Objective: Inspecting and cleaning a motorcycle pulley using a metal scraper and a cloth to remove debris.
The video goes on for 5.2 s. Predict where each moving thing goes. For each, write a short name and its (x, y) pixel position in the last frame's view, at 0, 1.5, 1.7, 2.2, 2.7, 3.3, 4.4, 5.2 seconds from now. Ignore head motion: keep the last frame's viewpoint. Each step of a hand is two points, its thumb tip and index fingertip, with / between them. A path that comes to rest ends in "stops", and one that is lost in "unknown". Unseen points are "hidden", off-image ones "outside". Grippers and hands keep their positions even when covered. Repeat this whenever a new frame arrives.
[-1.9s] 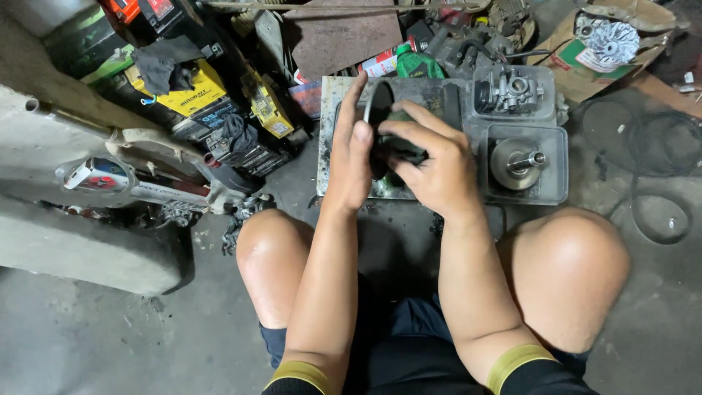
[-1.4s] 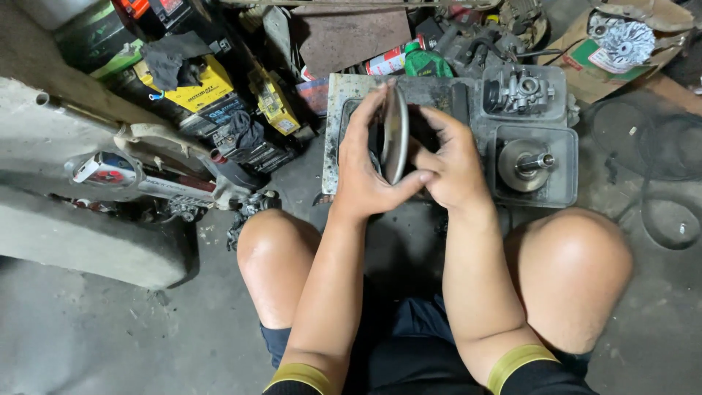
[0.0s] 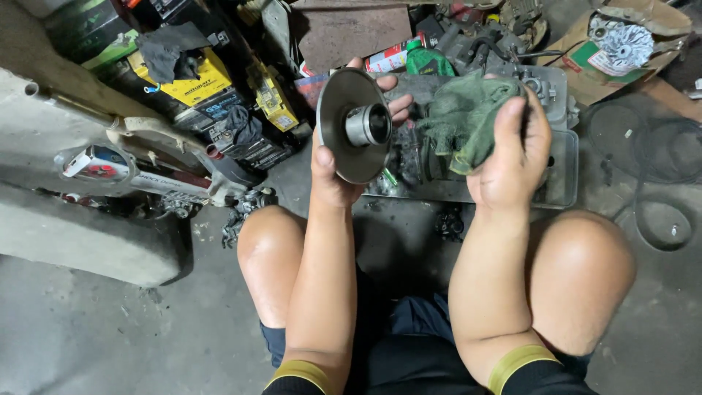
steel pulley half with hub: (354, 125) (405, 148) (417, 148) (423, 146) (408, 125) (376, 134) (358, 126) (410, 154)
green cloth rag: (466, 118) (434, 99) (436, 116) (438, 128) (441, 136) (422, 142) (417, 137) (442, 145)
left hand: (327, 155)/(356, 63) (428, 172)/(410, 88) (438, 200)/(415, 96) (408, 174)/(408, 81) (389, 112)/(374, 90) (334, 126)/(374, 68) (329, 148)/(367, 67) (416, 177)/(432, 101)
right hand: (517, 100)/(496, 83) (442, 165)/(410, 122) (450, 127)/(428, 91) (459, 116)/(444, 101) (433, 130)/(443, 103) (418, 154)/(414, 114) (424, 169)/(395, 140) (432, 118)/(441, 114)

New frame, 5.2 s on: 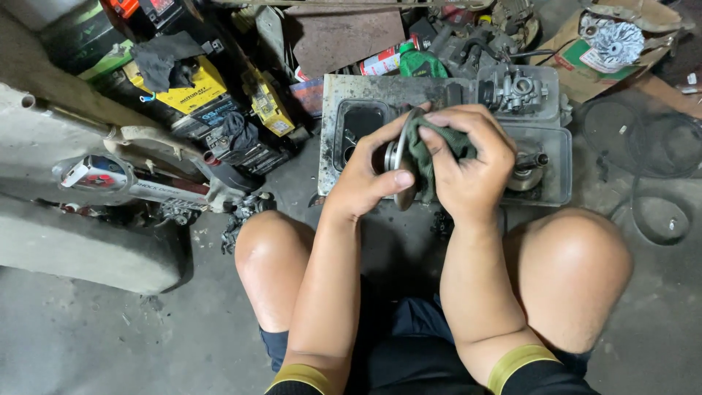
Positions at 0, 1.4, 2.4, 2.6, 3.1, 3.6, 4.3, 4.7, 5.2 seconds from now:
steel pulley half with hub: (403, 157) (404, 161) (354, 116) (349, 123) (362, 138) (373, 166) (384, 169) (395, 169) (417, 163)
green cloth rag: (433, 148) (432, 128) (389, 133) (397, 129) (458, 133) (502, 122) hidden hidden hidden
left hand: (409, 180)/(423, 104) (409, 190)/(414, 114) (353, 125)/(332, 86) (304, 135)/(331, 86) (299, 143)/(366, 82) (304, 176)/(396, 84) (315, 175)/(418, 83) (339, 187)/(433, 86) (373, 185)/(443, 93)
right hand: (423, 121)/(431, 117) (444, 109)/(426, 99) (378, 149)/(373, 123) (395, 133)/(384, 119) (472, 109)/(465, 95) (523, 98)/(520, 87) (444, 147)/(439, 137) (436, 128)/(440, 141) (528, 101)/(504, 94)

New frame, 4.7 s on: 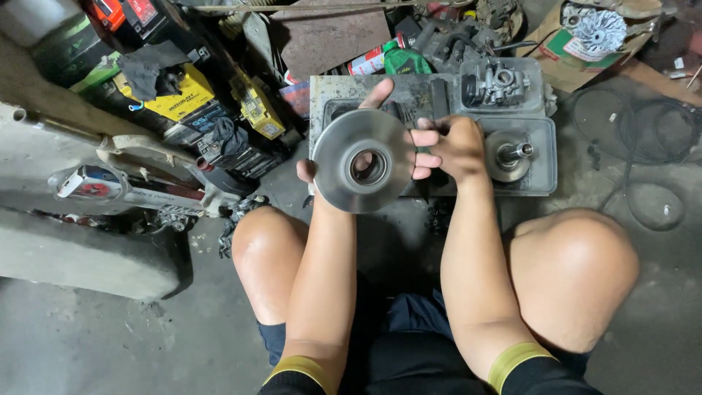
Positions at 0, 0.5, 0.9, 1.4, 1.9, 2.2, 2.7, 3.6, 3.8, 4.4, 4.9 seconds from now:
steel pulley half with hub: (364, 162) (387, 156) (413, 165) (420, 182) (392, 151) (381, 111) (402, 101) (454, 115) (450, 116) (481, 104) (478, 104)
left hand: (308, 182)/(398, 80) (343, 179)/(411, 86) (425, 171)/(430, 116) (423, 191)/(449, 126) (344, 146)/(427, 91) (328, 110)/(381, 72) (351, 95)/(395, 74) (381, 86)/(420, 54) (396, 83)/(424, 66) (402, 89)/(413, 81) (413, 95)/(421, 92)
right hand: (413, 123)/(420, 136) (495, 90)/(474, 85) (448, 104)/(478, 72) (487, 98)/(503, 74) (497, 94)/(488, 90) (473, 103)/(468, 99) (407, 131)/(422, 119) (427, 128)/(442, 102) (434, 128)/(447, 105) (470, 134)/(481, 126) (471, 123)/(505, 96)

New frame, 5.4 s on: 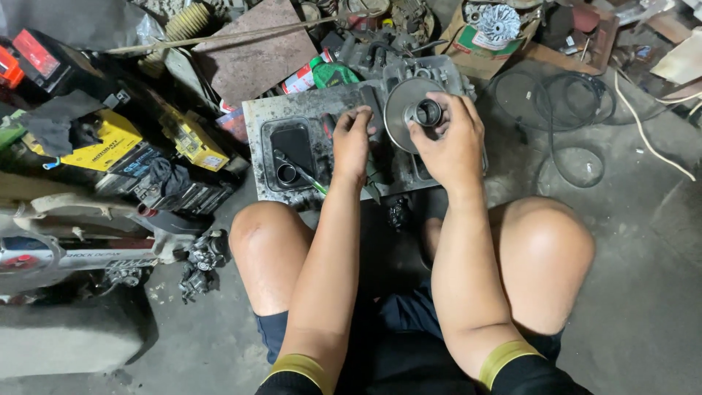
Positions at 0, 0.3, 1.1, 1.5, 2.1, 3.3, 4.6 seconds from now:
steel pulley half with hub: (418, 114) (454, 121) (451, 134) (451, 134) (447, 131) (453, 142) (453, 142)
thin green-handled scraper tool: (301, 172) (301, 172) (301, 172) (301, 172) (301, 172) (299, 171) (310, 148)
left hand: (369, 111)/(369, 112) (376, 113)/(373, 115) (376, 117)/(376, 119) (383, 121)/(378, 124) (350, 124)/(348, 126) (285, 182)/(279, 185) (283, 174)/(279, 173)
right hand: (413, 125)/(431, 95) (456, 132)/(464, 104) (456, 143)/(459, 121) (455, 142)/(460, 121) (439, 121)/(466, 105) (320, 184)/(323, 184) (334, 156)/(334, 149)

